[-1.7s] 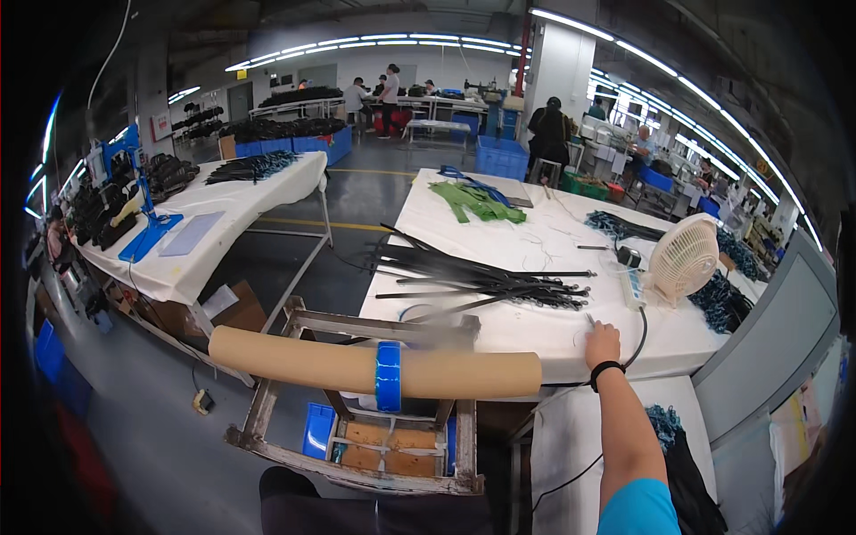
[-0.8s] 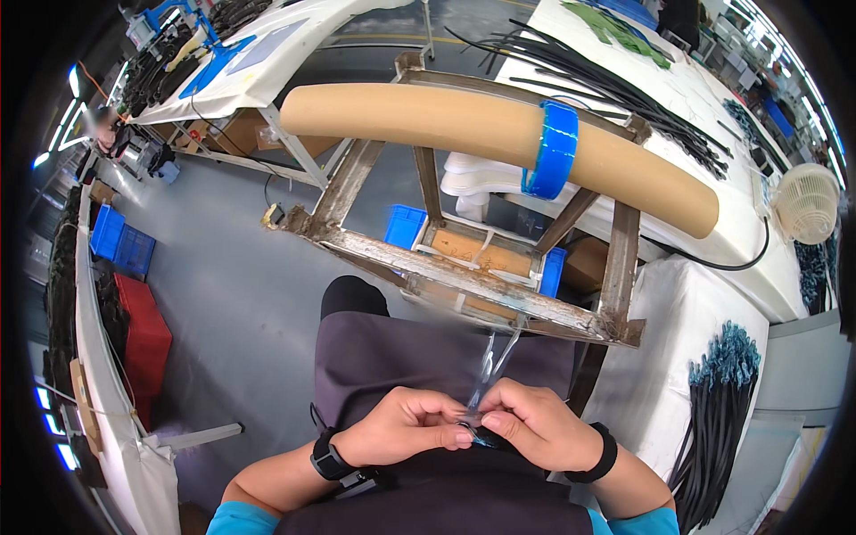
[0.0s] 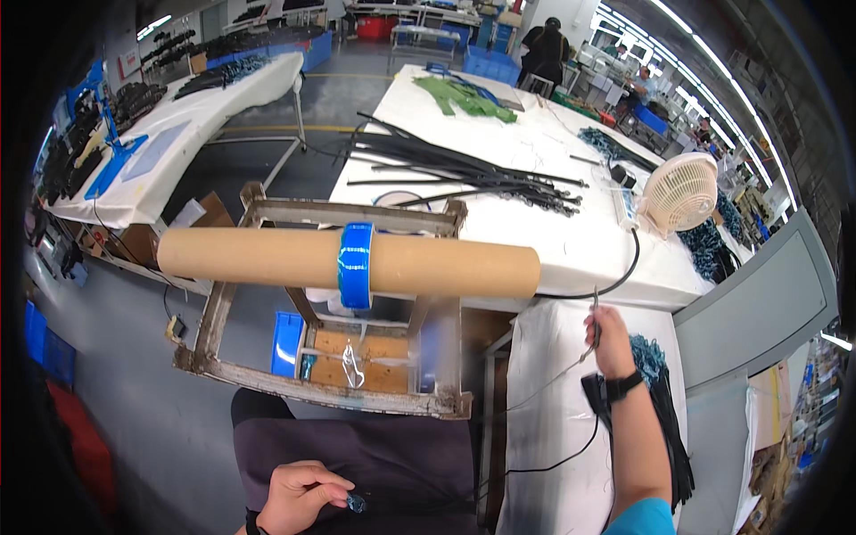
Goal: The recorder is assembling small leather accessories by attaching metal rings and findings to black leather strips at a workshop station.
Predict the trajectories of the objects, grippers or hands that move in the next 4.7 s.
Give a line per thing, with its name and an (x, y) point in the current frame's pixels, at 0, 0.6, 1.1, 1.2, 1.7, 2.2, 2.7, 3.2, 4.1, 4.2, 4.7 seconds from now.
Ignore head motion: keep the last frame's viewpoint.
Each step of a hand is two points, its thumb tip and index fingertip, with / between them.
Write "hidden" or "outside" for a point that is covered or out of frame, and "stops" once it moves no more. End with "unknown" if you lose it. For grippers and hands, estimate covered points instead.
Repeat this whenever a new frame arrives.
metal thread snips: (595, 308) (595, 243) stops
black leather strap with film-wrapped clasp: (361, 503) (375, 481) (466, 486) (556, 465) (763, 381) (639, 421) hidden hidden hidden hidden hidden
black leather strap with metal clasp: hidden hidden hidden hidden hidden hidden hidden (487, 167) (394, 517) (389, 507) (382, 505)
left hand: (341, 486)/(348, 487) (349, 476)/(362, 467) (337, 476)/(364, 438) (307, 471)/(333, 446) (331, 454)/(340, 441) (331, 450)/(342, 439) (337, 441)/(345, 431) (320, 443)/(327, 434) (372, 511)/(406, 479) (362, 518)/(392, 498) (343, 488)/(358, 478)
right hand: (598, 309)/(592, 312) (562, 329)/(559, 318) (470, 496)/(468, 479) (562, 474)/(556, 465) (775, 381)/(776, 376) (623, 400)/(633, 397) (549, 256)/(550, 254) (525, 162)/(523, 158) outside outside (436, 532)/outside

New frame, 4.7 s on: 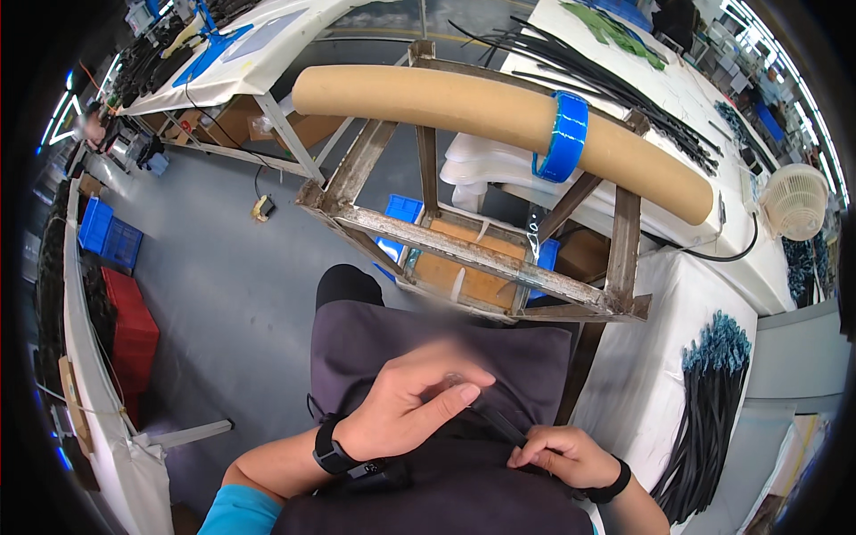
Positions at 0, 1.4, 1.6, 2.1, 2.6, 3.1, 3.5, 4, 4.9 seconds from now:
black leather strap with metal clasp: (495, 420) (506, 401) (513, 397) (525, 400) (522, 371) (511, 376) (509, 381) (507, 394) (511, 392)
left hand: (472, 391)/(491, 382) (475, 390)/(481, 386) (480, 379)/(488, 379) (460, 337)/(479, 337) (485, 379)/(491, 372) (478, 398)/(479, 376) (473, 398)/(476, 387) (492, 383)/(489, 361) (497, 408)/(501, 380)
right hand: (529, 461)/(521, 465) (493, 414)/(503, 394) (501, 407)/(512, 386) (511, 409)/(521, 389) (509, 380)/(520, 358) (499, 381)/(507, 360) (500, 389)/(506, 369) (495, 403)/(506, 380) (515, 389)/(521, 392)

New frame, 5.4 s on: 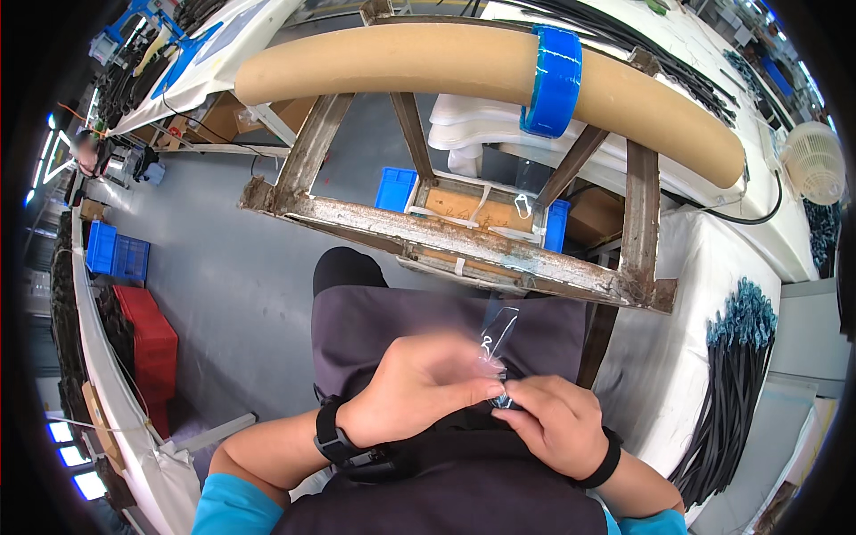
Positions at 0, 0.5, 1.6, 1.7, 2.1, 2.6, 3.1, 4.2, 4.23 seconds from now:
left hand: (486, 387)/(491, 366) (496, 407)/(500, 392) (486, 399)/(491, 380) (480, 395)/(487, 375) (482, 388)/(491, 368) (473, 383)/(484, 372) (474, 411)/(487, 375) (463, 393)/(475, 382) (463, 392)/(474, 381)
right hand: (498, 415)/(510, 382) (522, 402)/(533, 397) (522, 381)/(522, 406) (517, 383)/(511, 397) (514, 411)/(525, 392) (509, 431)/(520, 387) (515, 419)/(515, 387) (733, 159)/(738, 161) (740, 164)/(744, 165)

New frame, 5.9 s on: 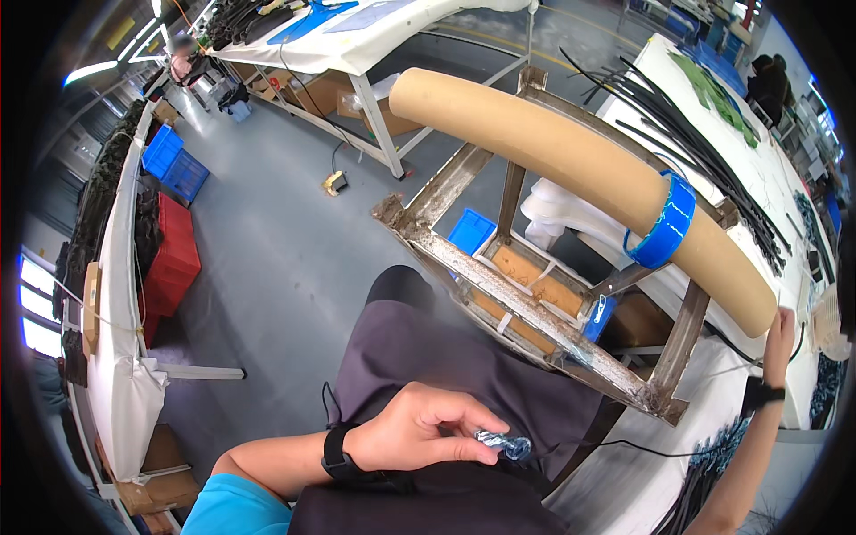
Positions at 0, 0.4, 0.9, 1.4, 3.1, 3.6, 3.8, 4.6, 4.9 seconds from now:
black leather strap with metal clasp: (515, 447) (498, 465) (517, 469) (665, 517) hidden hidden hidden hidden hidden
black leather strap with metal clasp: hidden hidden hidden hidden hidden (740, 188) (794, 210) (586, 499) (522, 476)
left hand: (484, 454)/(501, 429) (480, 473)/(475, 450) (487, 472)/(514, 442) (466, 434)/(495, 395) (488, 365)/(497, 354) (485, 350)/(491, 340) (479, 346)/(487, 335) (565, 487)/(608, 468) (512, 467)/(534, 467)
right hand: (778, 314)/(774, 317) (772, 297)/(781, 292) (628, 486)/(645, 452) (681, 518)/(696, 496) (763, 256)/(763, 252) (756, 221)/(756, 217) (824, 203)/(825, 198) outside (528, 522)/(531, 515)

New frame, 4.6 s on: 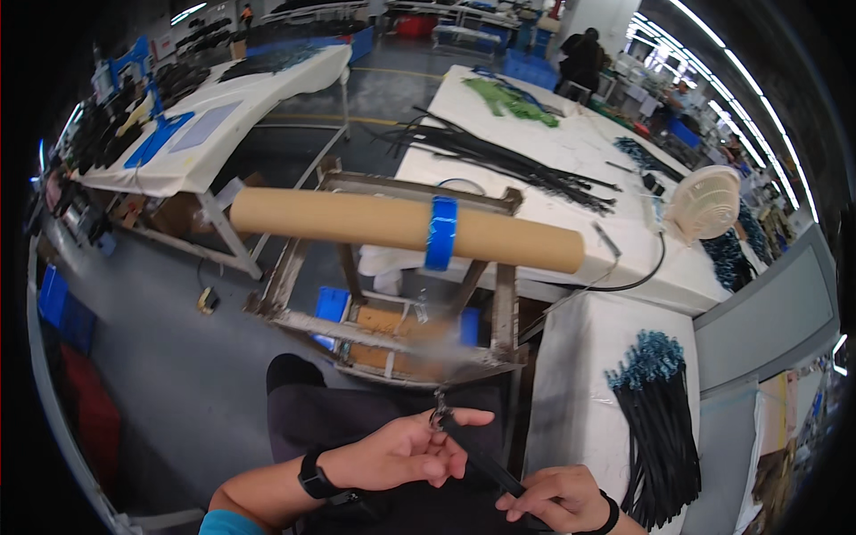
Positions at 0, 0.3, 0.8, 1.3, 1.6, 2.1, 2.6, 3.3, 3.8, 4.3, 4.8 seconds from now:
black leather strap with metal clasp: (479, 455) (432, 468) (413, 462) (420, 478) (404, 472) (420, 464) (443, 424) (426, 429) (412, 439) (422, 443) (429, 438)
left hand: (450, 452)/(484, 427) (409, 459)/(431, 454) (338, 418)/(380, 417) (403, 470)/(397, 465) (378, 462)/(377, 457) (386, 458)/(388, 458) (410, 409)/(415, 399) (399, 461)/(402, 442) (396, 448)/(397, 440) (407, 429)/(396, 417) (422, 419)/(424, 412)
right hand: (528, 501)/(518, 507) (474, 503)/(470, 496) (403, 480)/(414, 474) (431, 488)/(436, 492) (444, 477)/(445, 425) (415, 476)/(414, 459) (438, 433)/(439, 413) (421, 439)/(416, 416) (413, 449)/(408, 429) (410, 453)/(417, 432) (420, 448)/(431, 432)

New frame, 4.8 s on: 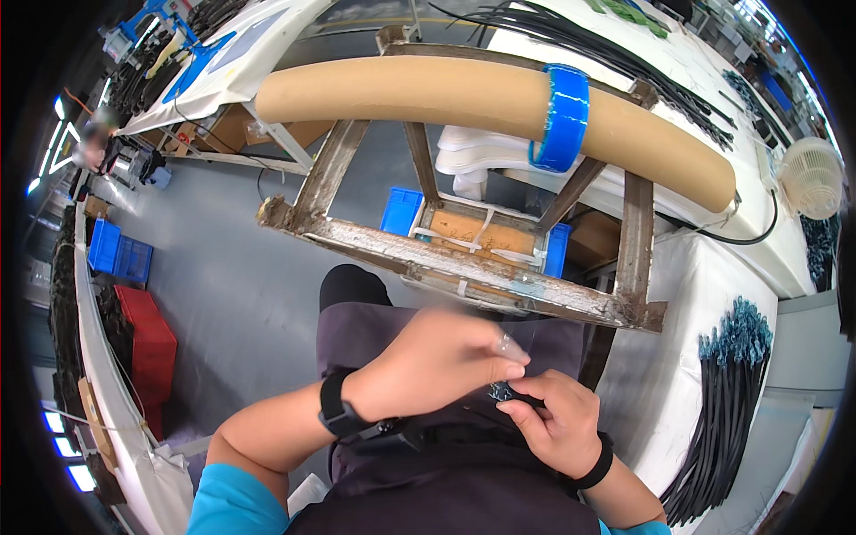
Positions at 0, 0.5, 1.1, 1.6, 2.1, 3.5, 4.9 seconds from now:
black leather strap with metal clasp: (516, 395) (509, 398) (523, 403) (517, 409) (516, 407) (501, 408) (492, 421)
left hand: (514, 372)/(518, 361) (483, 395)/(490, 382) (501, 409)/(507, 399) (492, 394)/(501, 382) (493, 411)/(498, 396) (471, 402)/(485, 384) (465, 423)/(478, 403)
right hand: (502, 406)/(520, 388) (500, 414)/(503, 394) (521, 408)/(531, 403) (509, 421)/(524, 397) (520, 396)/(513, 407) (724, 204)/(735, 190) (515, 387)/(511, 383)

